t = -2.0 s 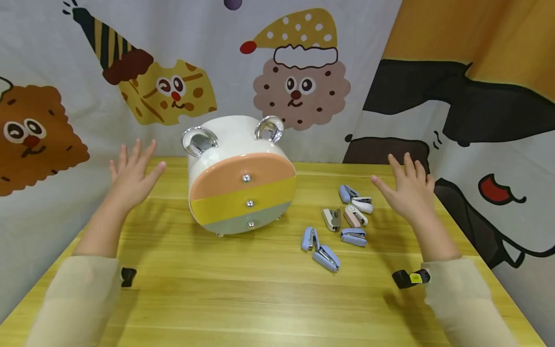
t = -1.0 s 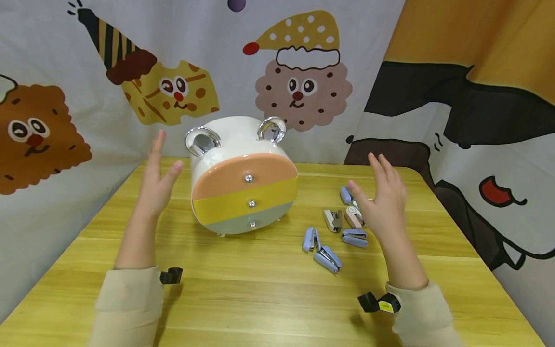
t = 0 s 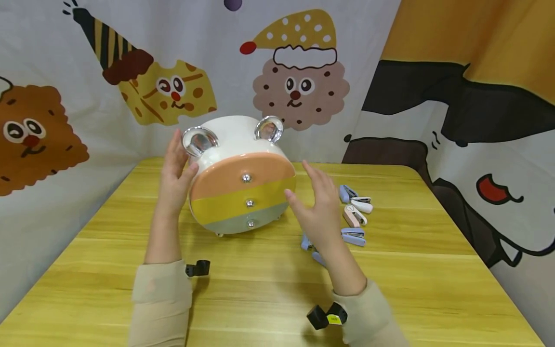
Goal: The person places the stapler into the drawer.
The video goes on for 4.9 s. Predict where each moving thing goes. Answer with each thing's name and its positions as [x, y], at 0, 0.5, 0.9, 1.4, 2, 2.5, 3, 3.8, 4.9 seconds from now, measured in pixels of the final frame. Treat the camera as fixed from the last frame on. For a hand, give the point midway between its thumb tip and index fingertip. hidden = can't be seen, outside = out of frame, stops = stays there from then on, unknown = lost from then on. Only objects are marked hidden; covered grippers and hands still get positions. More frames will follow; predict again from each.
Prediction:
orange drawer with silver knob: [244, 173] [244, 173] [244, 173] [243, 174] [245, 180] [248, 189] stops
right hand: [296, 176] [269, 179] [254, 181] [245, 178] [248, 189] [255, 202] [256, 207] [298, 204] [311, 229]

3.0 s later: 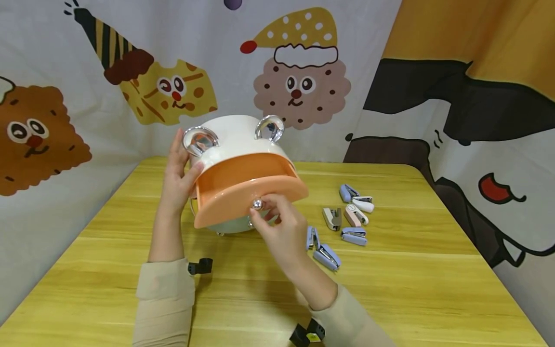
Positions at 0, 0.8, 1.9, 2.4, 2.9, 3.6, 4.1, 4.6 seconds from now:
small blue stapler: [312, 238] [312, 238] [312, 238] [312, 238] [311, 240] [314, 236] [319, 222] [325, 204]
right hand: [257, 208] [300, 204] [312, 229] [313, 235] [313, 238] [316, 234] [323, 219] [331, 199]

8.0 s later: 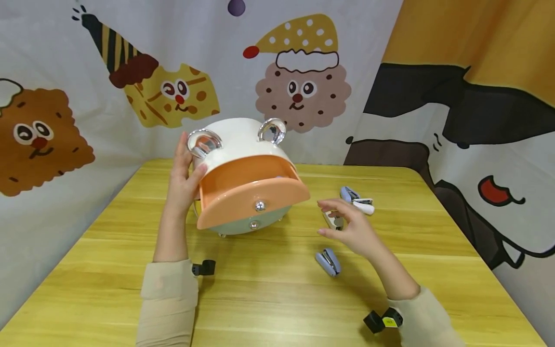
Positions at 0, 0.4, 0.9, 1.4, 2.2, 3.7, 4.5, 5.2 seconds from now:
small blue stapler: [328, 262] [328, 262] [328, 262] [329, 262] [330, 261] [329, 200] [297, 161] [261, 160]
right hand: [320, 218] [324, 238] [330, 251] [330, 261] [332, 260] [330, 199] [296, 159] [259, 159]

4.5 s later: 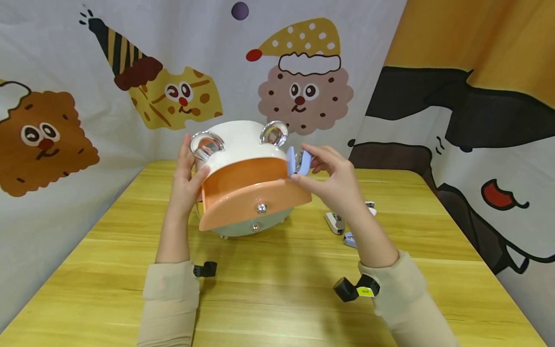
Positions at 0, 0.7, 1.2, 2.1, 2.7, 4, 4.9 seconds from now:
small blue stapler: [298, 163] [263, 162] [254, 183] stops
right hand: [298, 162] [261, 161] [258, 164] [305, 172] [328, 190] [338, 215] [338, 220]

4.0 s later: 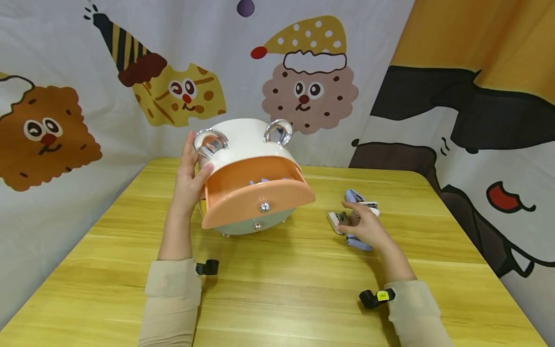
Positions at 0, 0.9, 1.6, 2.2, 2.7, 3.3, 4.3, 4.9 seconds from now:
small white and gray stapler: [337, 222] [338, 222] [338, 216] [337, 204] [336, 195] [304, 173] [234, 167] [230, 171]
right hand: [341, 215] [341, 221] [340, 214] [339, 203] [338, 194] [306, 173] [235, 166] [230, 171]

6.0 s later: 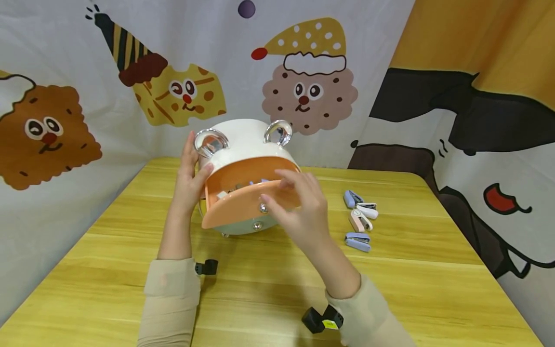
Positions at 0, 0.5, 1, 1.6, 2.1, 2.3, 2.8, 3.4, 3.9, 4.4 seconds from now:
orange drawer with silver knob: [258, 196] [258, 196] [258, 194] [258, 193] [255, 186] [253, 181] [251, 176] stops
right hand: [270, 186] [273, 199] [266, 208] [265, 209] [259, 195] [256, 188] [254, 181] [261, 188] [262, 201] [255, 207]

